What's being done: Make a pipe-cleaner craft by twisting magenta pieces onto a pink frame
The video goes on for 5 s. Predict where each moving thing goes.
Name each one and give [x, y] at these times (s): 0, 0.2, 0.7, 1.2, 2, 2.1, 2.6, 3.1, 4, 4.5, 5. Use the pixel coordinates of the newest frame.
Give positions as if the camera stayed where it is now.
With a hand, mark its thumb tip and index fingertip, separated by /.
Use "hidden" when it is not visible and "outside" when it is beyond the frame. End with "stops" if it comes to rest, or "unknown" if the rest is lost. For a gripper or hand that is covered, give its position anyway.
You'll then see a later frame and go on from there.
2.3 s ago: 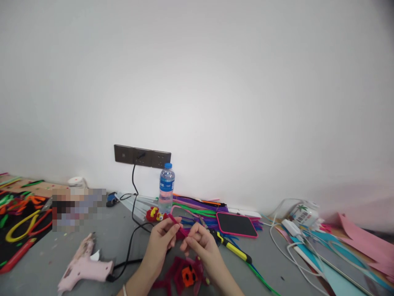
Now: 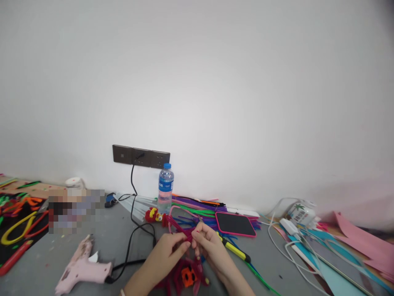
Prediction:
magenta pipe-cleaner piece: hidden hidden hidden hidden hidden hidden [186, 228] [192, 222] [191, 224] stops
left hand: [190, 242]/[192, 253] [187, 242]/[189, 256] [185, 240]/[187, 256] [184, 240]/[187, 253] [176, 227]/[177, 227] [177, 228]/[178, 228] [178, 229]/[179, 230] [179, 229]/[180, 229] [180, 228]/[180, 226] [179, 225]/[180, 224] [180, 230]/[182, 226]
right hand: [193, 230]/[197, 236] [192, 231]/[196, 238] [192, 230]/[196, 237] [191, 229]/[195, 236] [195, 241]/[191, 238] [197, 243]/[190, 238] [196, 234]/[192, 234] [215, 217]/[209, 215] [211, 218]/[205, 223] [210, 218]/[205, 225] [205, 221]/[203, 224]

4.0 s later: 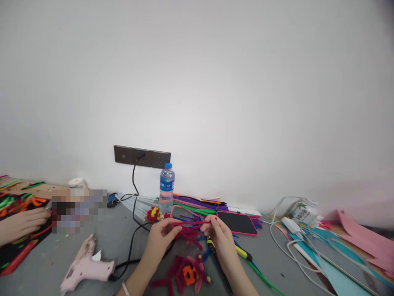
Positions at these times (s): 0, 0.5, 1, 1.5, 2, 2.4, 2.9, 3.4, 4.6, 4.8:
magenta pipe-cleaner piece: [192, 223] [193, 224] [193, 225] [194, 224] [193, 225] [202, 232] [201, 234] [199, 234] [195, 238] [195, 240]
left hand: [181, 227]/[181, 225] [179, 224]/[181, 223] [181, 229]/[182, 225] [180, 225]/[181, 223] [179, 223]/[180, 223] [183, 229]/[184, 229] [185, 233]/[183, 232] [184, 228]/[182, 233] [185, 231]/[183, 236] [186, 233]/[184, 238]
right hand: [211, 217]/[206, 222] [210, 217]/[206, 224] [205, 220]/[203, 223] [208, 219]/[203, 223] [204, 222]/[200, 224] [192, 230]/[193, 235] [192, 232]/[194, 239] [193, 232]/[194, 236] [195, 241]/[193, 242] [195, 246]/[193, 246]

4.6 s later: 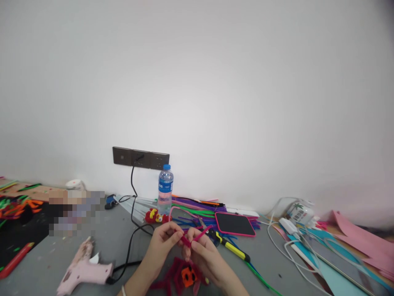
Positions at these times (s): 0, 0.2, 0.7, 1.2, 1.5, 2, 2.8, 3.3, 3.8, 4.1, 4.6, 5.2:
magenta pipe-cleaner piece: [193, 239] [194, 242] [200, 228] [196, 234] [193, 232] [192, 246] [191, 232] [190, 232] [189, 232] [189, 232] [188, 231] [182, 231]
left hand: [183, 232]/[182, 237] [185, 234]/[183, 240] [177, 223]/[176, 230] [185, 231]/[183, 238] [188, 233]/[182, 241] [196, 268]/[190, 272] [190, 242]/[189, 233] [184, 235]/[183, 235] [185, 235]/[182, 234] [184, 235]/[181, 236] [186, 236]/[185, 227] [183, 230]/[182, 230]
right hand: [193, 242]/[191, 243] [193, 247]/[192, 247] [199, 227]/[198, 231] [188, 235]/[190, 237] [189, 232]/[188, 235] [191, 237]/[193, 241] [197, 226]/[196, 229] [196, 227]/[195, 231] [195, 230]/[194, 229] [194, 230]/[194, 230] [192, 231]/[195, 233] [186, 237]/[189, 241]

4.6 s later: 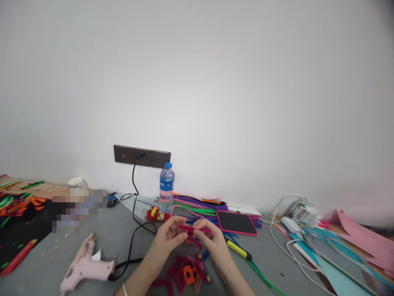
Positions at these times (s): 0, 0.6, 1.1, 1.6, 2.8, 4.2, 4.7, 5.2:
magenta pipe-cleaner piece: [190, 230] [184, 230] [184, 231] [186, 232] [189, 236] [189, 240] [191, 246] [195, 257]
left hand: [188, 234]/[187, 226] [185, 229]/[184, 229] [187, 230]/[182, 228] [188, 234]/[179, 236] [194, 245]/[191, 244] [194, 245]/[195, 248] [196, 256]/[193, 260] [197, 276]/[195, 279]
right hand: [194, 230]/[197, 232] [188, 235]/[191, 239] [188, 235]/[193, 239] [192, 233]/[192, 235] [191, 232]/[192, 234] [190, 234]/[190, 234] [192, 239]/[194, 242] [199, 255]/[198, 258]

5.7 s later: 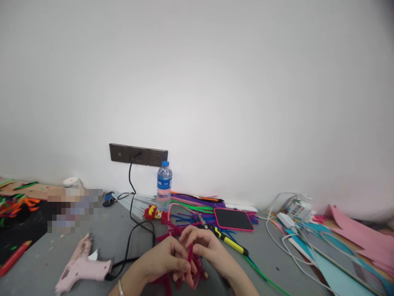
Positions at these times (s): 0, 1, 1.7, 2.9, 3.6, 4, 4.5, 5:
magenta pipe-cleaner piece: [190, 253] [186, 236] [186, 234] [186, 230] stops
long magenta pipe cleaner: hidden hidden hidden hidden hidden hidden [202, 203] [215, 213]
left hand: [194, 266]/[194, 274] [190, 236]/[186, 241] [186, 233]/[184, 234] [181, 229]/[181, 228] [177, 225]/[177, 225] [174, 220]/[173, 220] [172, 217]/[170, 216] [176, 221]/[173, 221]
right hand: [194, 249]/[188, 249] [189, 228]/[190, 235] [189, 230]/[191, 236] [192, 228]/[192, 234] [193, 234]/[191, 235] [197, 235]/[194, 237] [202, 217]/[202, 224] [209, 215]/[209, 217]

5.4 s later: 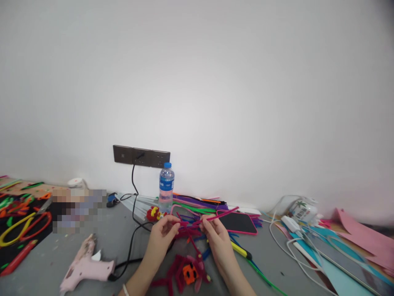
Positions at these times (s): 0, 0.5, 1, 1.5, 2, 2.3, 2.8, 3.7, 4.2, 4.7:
long magenta pipe cleaner: [212, 218] [208, 229] [206, 231] [206, 232] [203, 226] [203, 226] [203, 224] [205, 225] [204, 222] [205, 222]
left hand: [181, 224]/[180, 224] [186, 232]/[184, 232] [187, 235]/[186, 233] [186, 232]/[185, 233] [185, 231]/[183, 234] [184, 231]/[183, 232] [185, 232]/[185, 232] [182, 227]/[184, 224] [182, 230]/[183, 232] [182, 229]/[183, 229]
right hand: [205, 219]/[203, 220] [194, 228]/[196, 232] [190, 231]/[194, 235] [191, 231]/[193, 235] [196, 226]/[195, 229] [195, 227]/[194, 227] [195, 225]/[194, 228] [196, 225]/[196, 227] [198, 223]/[198, 226] [199, 223]/[200, 225]

